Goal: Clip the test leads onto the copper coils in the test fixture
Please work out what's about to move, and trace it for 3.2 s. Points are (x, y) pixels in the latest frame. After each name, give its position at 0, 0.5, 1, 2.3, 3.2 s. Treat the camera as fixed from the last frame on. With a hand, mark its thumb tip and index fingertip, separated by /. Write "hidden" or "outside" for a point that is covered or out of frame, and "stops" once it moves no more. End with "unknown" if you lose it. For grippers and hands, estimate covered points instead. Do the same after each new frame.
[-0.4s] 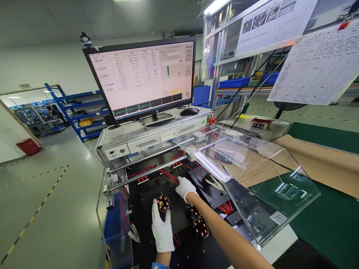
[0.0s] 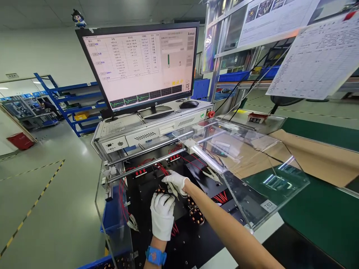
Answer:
white test clip on red lead: (173, 190) (174, 193) (171, 188) (168, 196) hidden
white test clip on red lead: (132, 223) (132, 223) (132, 223) (132, 223) (134, 214)
left hand: (171, 202)/(175, 197) (172, 200)/(175, 199) (172, 200)/(174, 197) (166, 208)/(170, 204) (137, 209)/(131, 208)
right hand: (163, 180)/(162, 174) (169, 180)/(168, 173) (169, 171)/(169, 174) (171, 175)/(173, 165) (160, 210)/(158, 210)

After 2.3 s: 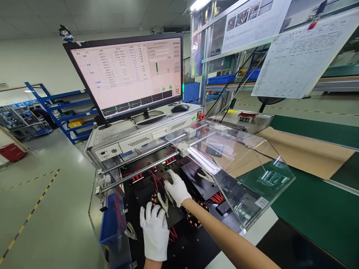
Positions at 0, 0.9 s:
white test clip on red lead: (131, 232) (131, 223)
left hand: (161, 215)/(166, 210) (133, 218)/(128, 217)
right hand: (165, 181)/(167, 170) (156, 217)/(154, 217)

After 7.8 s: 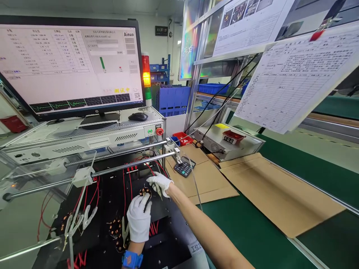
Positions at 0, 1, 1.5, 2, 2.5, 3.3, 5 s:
white test clip on red lead: (158, 189) (156, 190) (149, 191) (140, 204) (140, 204) (140, 204) hidden
left hand: (147, 202)/(148, 195) (151, 204)/(154, 201) (150, 205)/(152, 202) (141, 214)/(142, 209) (134, 217)/(132, 210) (133, 206)/(124, 197) (156, 202)/(156, 202)
right hand: (147, 180)/(149, 176) (150, 179)/(153, 177) (144, 179)/(147, 177) (163, 184)/(167, 175) (155, 179)/(158, 177) (159, 180)/(166, 173) unknown

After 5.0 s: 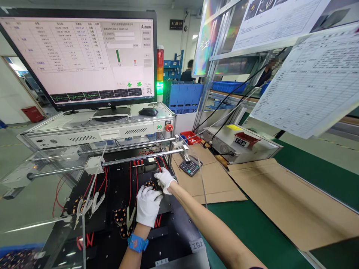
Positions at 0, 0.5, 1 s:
left hand: (161, 195)/(162, 195) (161, 195)/(161, 194) (133, 215)/(130, 199)

